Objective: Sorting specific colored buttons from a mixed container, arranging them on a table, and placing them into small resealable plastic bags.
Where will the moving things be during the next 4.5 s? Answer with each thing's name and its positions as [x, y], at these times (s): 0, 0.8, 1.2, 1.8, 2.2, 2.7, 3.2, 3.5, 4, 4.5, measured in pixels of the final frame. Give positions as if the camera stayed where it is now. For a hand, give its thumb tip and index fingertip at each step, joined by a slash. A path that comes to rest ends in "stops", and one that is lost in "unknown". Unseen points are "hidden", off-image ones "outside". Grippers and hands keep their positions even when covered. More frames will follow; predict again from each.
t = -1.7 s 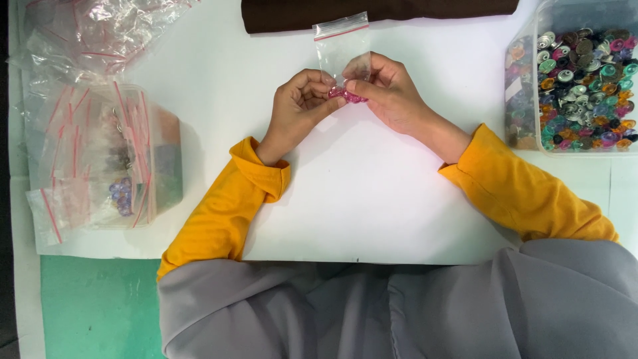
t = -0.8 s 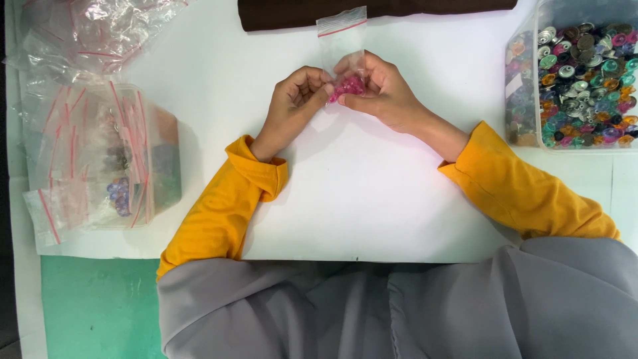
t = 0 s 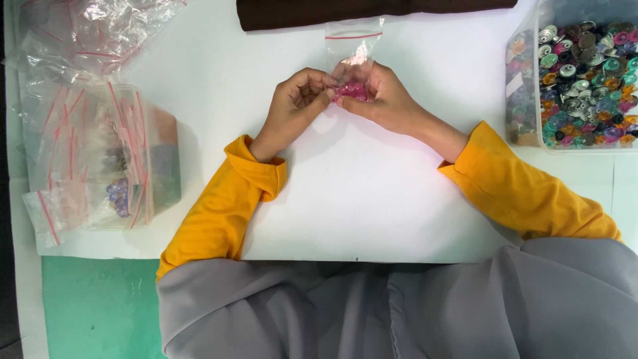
small zip bag of pink buttons: [352, 62] [335, 57] [330, 61] [335, 63] [336, 65] [333, 75] [341, 61] [341, 58] [342, 65] [349, 58]
left hand: [331, 93]/[333, 86] [326, 88]/[319, 88] [317, 88]/[316, 79] [327, 89]/[321, 86] [338, 103]/[330, 85] [338, 104]/[331, 83] [342, 107]/[324, 103] [340, 104]/[317, 103] [335, 109]/[340, 93] [336, 106]/[330, 94]
right hand: [333, 99]/[333, 83] [338, 94]/[338, 84] [345, 81]/[343, 79] [343, 86]/[347, 82] [344, 85]/[346, 82] [340, 96]/[337, 76] [349, 89]/[342, 75] [347, 93]/[340, 77] [344, 99]/[336, 80] [348, 91]/[339, 70]

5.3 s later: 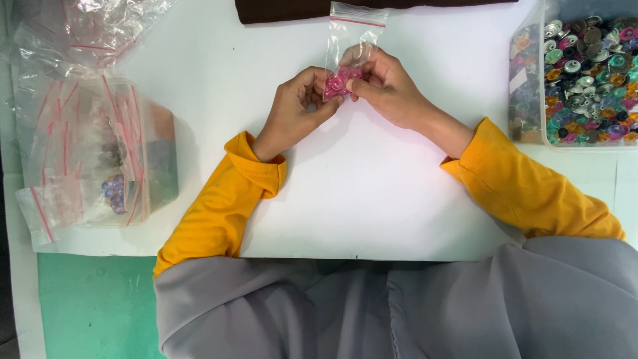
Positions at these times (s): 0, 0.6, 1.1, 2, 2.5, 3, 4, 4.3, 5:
small zip bag of pink buttons: [351, 53] [349, 69] [331, 56] [331, 47] [330, 52] [335, 65] [339, 65] [335, 62] [334, 64]
left hand: [340, 99]/[336, 86] [340, 96]/[338, 82] [328, 85]/[326, 73] [335, 87]/[333, 74] [330, 80]/[329, 81] [335, 88]/[329, 90] [331, 92]/[326, 84] [339, 97]/[334, 83] [328, 91]/[319, 88]
right hand: [348, 82]/[342, 67] [344, 86]/[334, 60] [347, 87]/[347, 59] [354, 70]/[346, 68] [351, 70]/[343, 69] [340, 90]/[336, 78] [344, 80]/[342, 74] stops

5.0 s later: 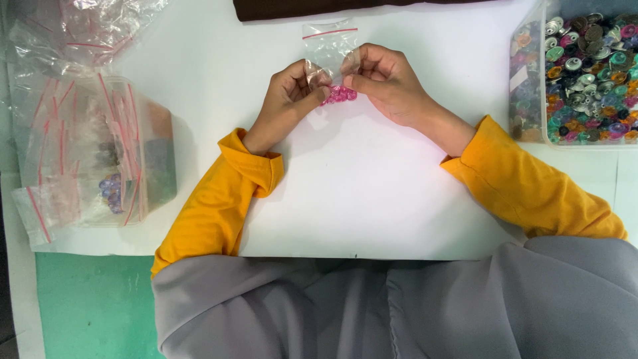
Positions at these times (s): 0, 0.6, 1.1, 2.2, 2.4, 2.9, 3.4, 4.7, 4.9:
right hand: [345, 80]/[346, 72] [345, 78]/[347, 65] [348, 75]/[354, 71] [340, 95]/[335, 82] [343, 97]/[334, 78] [340, 87]/[334, 76] [339, 85]/[339, 81] [344, 77]/[349, 84] [343, 79]/[352, 85]

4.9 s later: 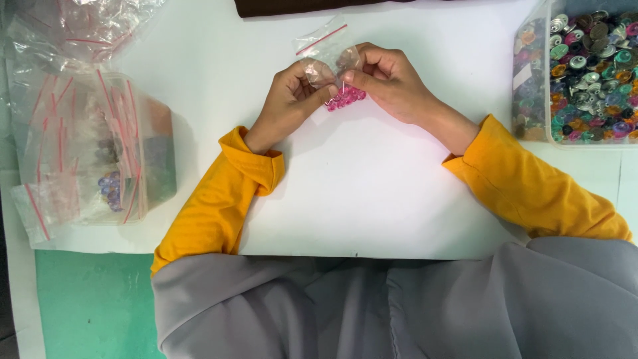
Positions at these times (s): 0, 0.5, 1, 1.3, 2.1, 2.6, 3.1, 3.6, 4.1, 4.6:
small zip bag of pink buttons: [333, 64] [337, 82] [338, 85] [345, 89] [340, 90] [343, 91] [343, 104] [343, 108] [344, 107] [339, 101]
left hand: [337, 89]/[331, 84] [333, 103]/[335, 96] [317, 63]/[316, 69] [323, 69]/[317, 71] [319, 69]/[307, 76] [322, 70]/[313, 74] [330, 81]/[324, 81] [335, 85]/[330, 85] [334, 81]/[326, 84] [327, 74]/[321, 81]
right hand: [344, 75]/[353, 82] [352, 70]/[348, 64] [351, 67]/[348, 65] [355, 57]/[358, 56] [357, 61]/[366, 61] [355, 64]/[364, 61] [345, 79]/[351, 75] [342, 81]/[346, 80] [343, 81]/[346, 78] [347, 72]/[351, 76]

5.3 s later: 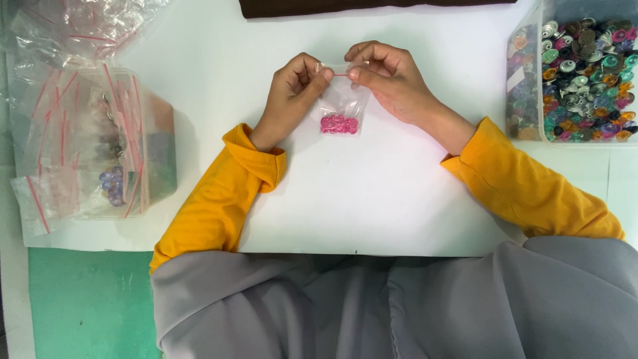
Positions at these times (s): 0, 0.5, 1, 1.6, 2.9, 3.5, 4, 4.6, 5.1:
small zip bag of pink buttons: [342, 100] [336, 104] [323, 118] [186, 129] [84, 191] [127, 188] [145, 191] [122, 204] [83, 224]
clear plastic tub of filled zip bags: [104, 144] [104, 144] [104, 144] [98, 146] [171, 160] [164, 162] [164, 164] [152, 171] [128, 184]
left hand: [330, 73]/[320, 80] [333, 80]/[329, 84] [336, 92]/[323, 100] [173, 133]/[91, 116] [197, 210]/[176, 209] [194, 208]/[161, 200] [192, 209]/[164, 209] [186, 225]/[167, 221] [194, 233]/[108, 207]
right hand: [351, 75]/[355, 72] [346, 79]/[351, 79] [344, 90]/[337, 66] [236, 97]/[230, 96] [157, 143]/[133, 148] [201, 154]/[170, 156] [206, 151]/[192, 166] [199, 174]/[169, 170] [206, 108]/[214, 87]

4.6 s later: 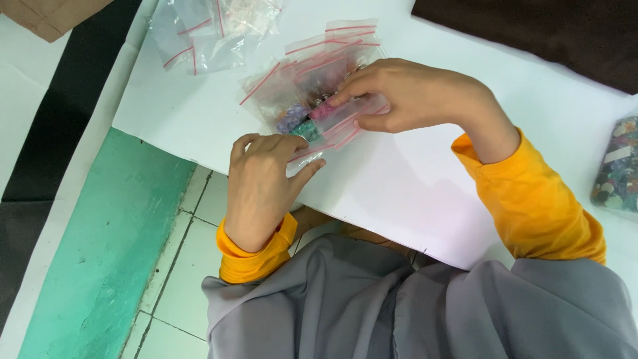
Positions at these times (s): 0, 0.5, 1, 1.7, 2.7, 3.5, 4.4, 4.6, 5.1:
clear plastic tub of filled zip bags: [317, 102] [323, 100] [312, 94] [261, 72] stops
left hand: [321, 160]/[303, 151] [344, 167]/[300, 113] [309, 143]/[234, 108] [278, 131]/[216, 127] [444, 132]/[439, 94] [601, 176]/outside outside outside outside
right hand: [362, 120]/[329, 107] [414, 67]/[414, 54] [429, 73]/[384, 79] [337, 98]/[325, 42] [482, 148]/[482, 113] outside outside outside outside

